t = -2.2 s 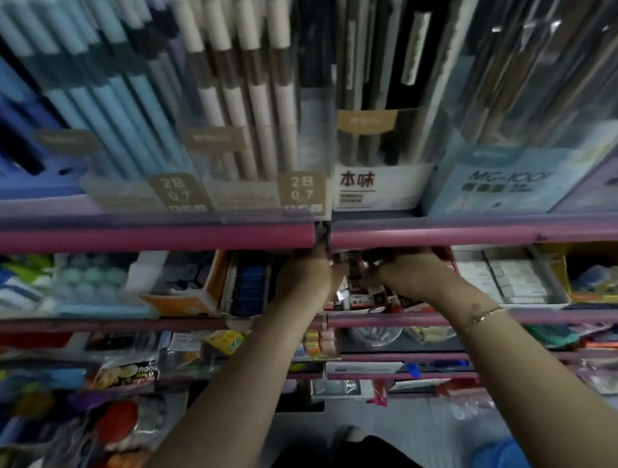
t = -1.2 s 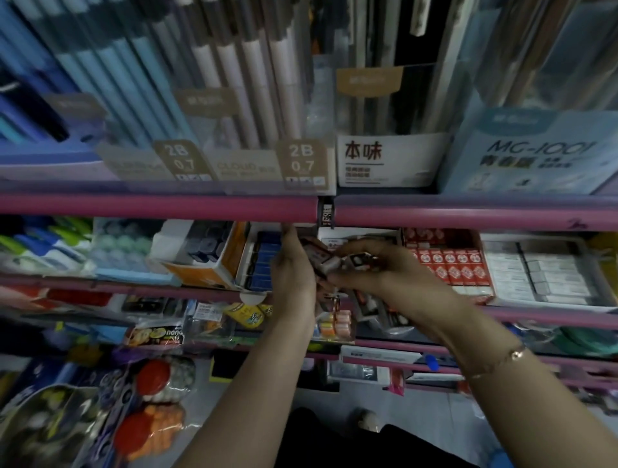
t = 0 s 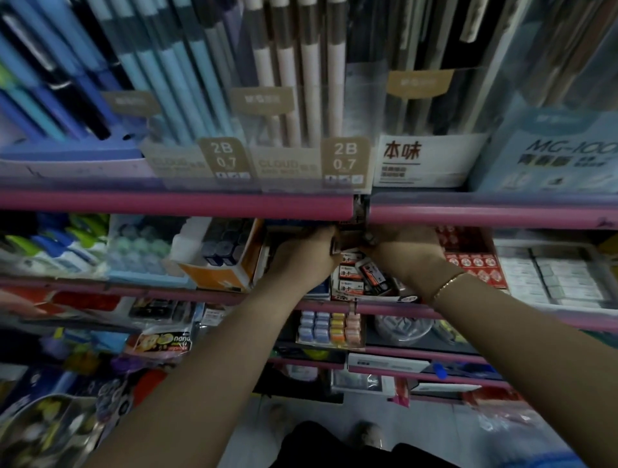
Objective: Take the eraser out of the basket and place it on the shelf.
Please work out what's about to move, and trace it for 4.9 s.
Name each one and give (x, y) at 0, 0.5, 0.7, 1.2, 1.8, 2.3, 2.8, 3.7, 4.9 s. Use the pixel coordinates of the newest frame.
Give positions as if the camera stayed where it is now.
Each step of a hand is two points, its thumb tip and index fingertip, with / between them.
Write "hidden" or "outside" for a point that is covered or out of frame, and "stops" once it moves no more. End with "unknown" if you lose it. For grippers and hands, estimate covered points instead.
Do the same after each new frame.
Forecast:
bunch of small boxed erasers: (337, 249) (340, 267) (341, 276) (346, 303) (328, 311) (335, 292) hidden hidden hidden
bunch of small boxed erasers: (371, 241) (371, 242) (382, 255) (421, 298) (421, 282) (416, 282) (403, 253) (381, 257) (399, 257)
left hand: (343, 250)/(337, 229) (343, 246)/(346, 242) (342, 246)/(337, 246) (371, 262)/(377, 269) (375, 283)/(369, 257) (370, 261)/(356, 240) (356, 256)/(346, 242) (356, 276)/(347, 258) (344, 270)/(343, 259)
right hand: (364, 230)/(364, 222) (369, 253)/(364, 253) (374, 241)/(378, 243) (391, 255)/(383, 260) (388, 275)/(386, 264) (380, 264)/(377, 266) (391, 264)/(395, 246) (372, 260)/(366, 247) (389, 269)/(378, 249)

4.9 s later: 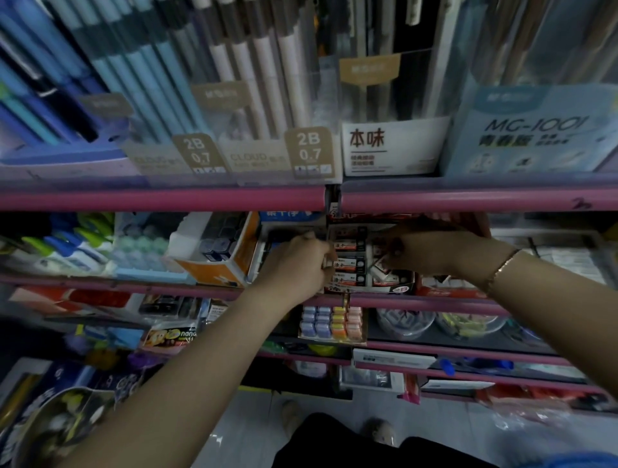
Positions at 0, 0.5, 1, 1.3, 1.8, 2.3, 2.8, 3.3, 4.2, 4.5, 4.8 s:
bunch of small boxed erasers: hidden hidden hidden hidden (354, 295) (315, 286) hidden hidden (319, 301) (323, 300) (324, 313)
bunch of small boxed erasers: (391, 249) (377, 245) (396, 241) (403, 252) (402, 270) (401, 251) hidden hidden (414, 250) (428, 278) (428, 288)
left hand: (335, 263)/(336, 253) (335, 261)/(335, 241) (344, 258)/(344, 258) (361, 269)/(367, 278) (399, 254)/(392, 250) (342, 249)/(348, 251) (340, 268)/(334, 263) (322, 251)/(328, 258) (353, 246)/(359, 256) (370, 250)/(372, 260) (389, 262)/(380, 274)
right hand: (381, 262)/(371, 242) (361, 259)/(363, 240) (388, 265)/(385, 260) (382, 275)/(388, 273) (379, 222)/(377, 232) (364, 270)/(359, 251) (361, 270)/(350, 267) (363, 263)/(362, 263) (373, 262)/(372, 247) (384, 247)/(388, 245) (385, 254)/(373, 255)

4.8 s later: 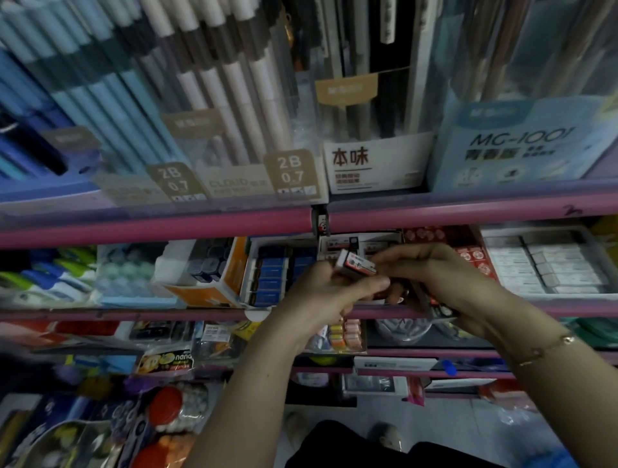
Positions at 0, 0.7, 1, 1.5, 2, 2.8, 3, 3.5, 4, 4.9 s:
bunch of small boxed erasers: (321, 333) (314, 314) (312, 306) (308, 295) hidden hidden hidden hidden hidden hidden
bunch of small boxed erasers: (425, 299) hidden hidden hidden (416, 319) hidden hidden hidden (410, 274) hidden
left hand: (383, 275)/(375, 287) (352, 262)/(348, 245) (346, 265)/(347, 244) (309, 233)/(321, 238) (343, 256)/(370, 255) (360, 289)/(342, 301) (353, 269)/(351, 261) (375, 252)/(376, 258) (372, 278)/(378, 276) (357, 265)/(356, 253)
right hand: (379, 267)/(366, 268) (392, 253)/(386, 233) (388, 245)/(376, 232) (351, 262)/(348, 267) (373, 287)/(364, 279) (388, 261)/(389, 239) (386, 256)/(382, 238) (396, 215)/(400, 210) (399, 246)/(385, 243) (439, 237)/(443, 232)

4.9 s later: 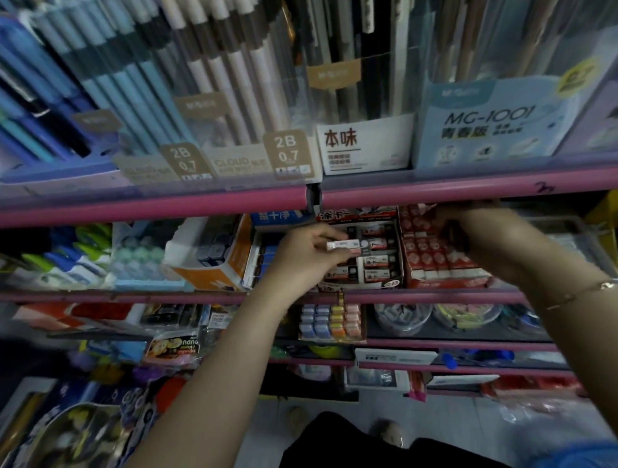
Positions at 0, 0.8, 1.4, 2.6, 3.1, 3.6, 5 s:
left hand: (353, 249)/(351, 237) (383, 256)/(378, 240) (374, 227)/(385, 232) (341, 276)/(345, 270) (348, 281)/(345, 269) (349, 283)/(340, 270) (352, 285)/(337, 237)
right hand: (431, 222)/(433, 216) (406, 241)/(415, 229) (393, 252)/(392, 240) (389, 269)/(376, 264) (406, 289)/(383, 276) (397, 291)/(378, 275) (394, 293)/(393, 247)

